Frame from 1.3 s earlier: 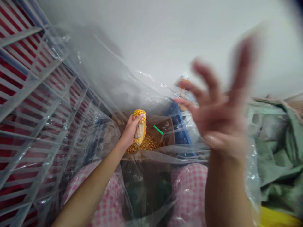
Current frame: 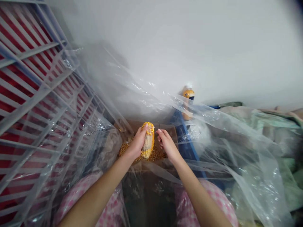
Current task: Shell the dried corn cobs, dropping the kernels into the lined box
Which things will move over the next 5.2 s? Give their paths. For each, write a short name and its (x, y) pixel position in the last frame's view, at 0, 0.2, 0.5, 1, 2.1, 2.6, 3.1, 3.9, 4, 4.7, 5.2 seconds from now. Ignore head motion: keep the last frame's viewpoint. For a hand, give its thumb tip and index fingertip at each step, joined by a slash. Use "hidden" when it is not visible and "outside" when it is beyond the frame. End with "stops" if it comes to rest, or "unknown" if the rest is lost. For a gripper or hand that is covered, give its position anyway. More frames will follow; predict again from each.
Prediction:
left hand: (149, 125)/(150, 128) (148, 125)/(149, 128) (146, 124)/(148, 128) (144, 123)/(146, 126) (144, 121)/(147, 124) (145, 123)/(146, 125) (144, 123)/(145, 125) (140, 118)/(147, 124) (140, 118)/(147, 125) (143, 120)/(144, 126) (141, 119)/(145, 127)

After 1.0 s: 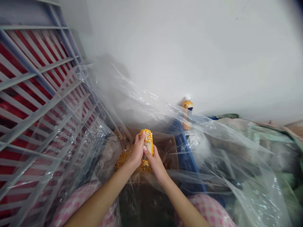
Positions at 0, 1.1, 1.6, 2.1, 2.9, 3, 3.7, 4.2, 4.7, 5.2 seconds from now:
left hand: (145, 132)/(147, 134) (145, 130)/(148, 133) (146, 132)/(147, 133) (145, 132)/(145, 134) (142, 127)/(148, 133) stops
right hand: (145, 147)/(146, 143) (145, 148)/(144, 144) (146, 147)/(144, 145) (144, 149)/(143, 146) (145, 148)/(145, 146) (144, 149)/(144, 146) (141, 153)/(144, 148) (142, 153)/(145, 146) (143, 153)/(146, 147) (146, 153)/(151, 145)

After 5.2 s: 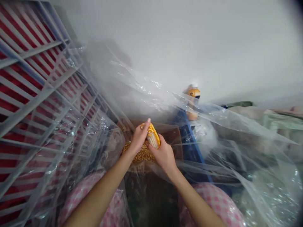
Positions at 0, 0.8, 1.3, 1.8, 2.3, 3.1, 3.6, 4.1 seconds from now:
partly shelled yellow corn cob: (152, 137) (165, 131) (169, 134) (175, 130) (171, 132) (167, 135) (166, 135) (164, 135)
left hand: (148, 120)/(150, 130) (131, 117)/(127, 105) unknown
right hand: (149, 144)/(154, 136) (161, 137)/(165, 135) (166, 139)/(170, 136) (172, 136)/(175, 133) (168, 137)/(171, 134) (162, 138)/(166, 135) stops

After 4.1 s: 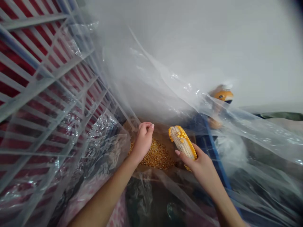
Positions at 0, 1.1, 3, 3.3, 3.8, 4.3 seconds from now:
partly shelled yellow corn cob: (183, 145) (171, 145) (182, 146) (175, 148) (173, 145) (170, 144)
left hand: (151, 125)/(152, 125) (168, 135)/(163, 135) (148, 133)/(153, 136) (166, 129)/(171, 142) (158, 132)/(161, 135) (160, 130)/(164, 138)
right hand: (178, 151)/(181, 146) (169, 154)/(173, 147) (183, 157)/(190, 152) (177, 159)/(181, 152) (175, 155)/(180, 151) (172, 154)/(177, 148)

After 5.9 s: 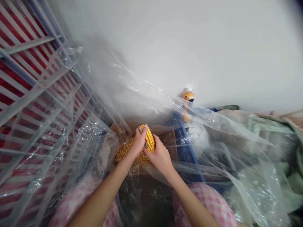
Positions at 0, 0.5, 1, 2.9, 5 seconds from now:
partly shelled yellow corn cob: (148, 139) (147, 140) (148, 140) (150, 142) (149, 146)
left hand: (147, 125)/(146, 128) (138, 125)/(147, 129) (138, 126)/(147, 129) (141, 136)/(138, 138) (136, 125)/(143, 134)
right hand: (145, 148)/(152, 135) (145, 141)/(146, 138) (147, 140)/(145, 148) (153, 136)/(147, 146) (151, 141)/(145, 151)

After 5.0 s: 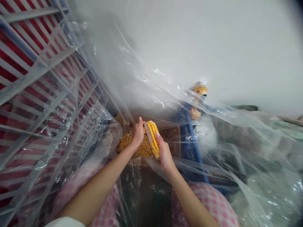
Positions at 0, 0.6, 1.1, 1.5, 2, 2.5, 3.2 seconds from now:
partly shelled yellow corn cob: (153, 139) (156, 131) (164, 136) (166, 139) (164, 142) (163, 145) (165, 142)
left hand: (142, 117)/(148, 127) (150, 124)/(158, 127) (158, 130)/(163, 134) (160, 131)/(162, 142) (162, 131)/(164, 143) (158, 128)/(158, 142) (164, 134)/(160, 146)
right hand: (156, 135)/(148, 144) (158, 130)/(152, 138) unknown

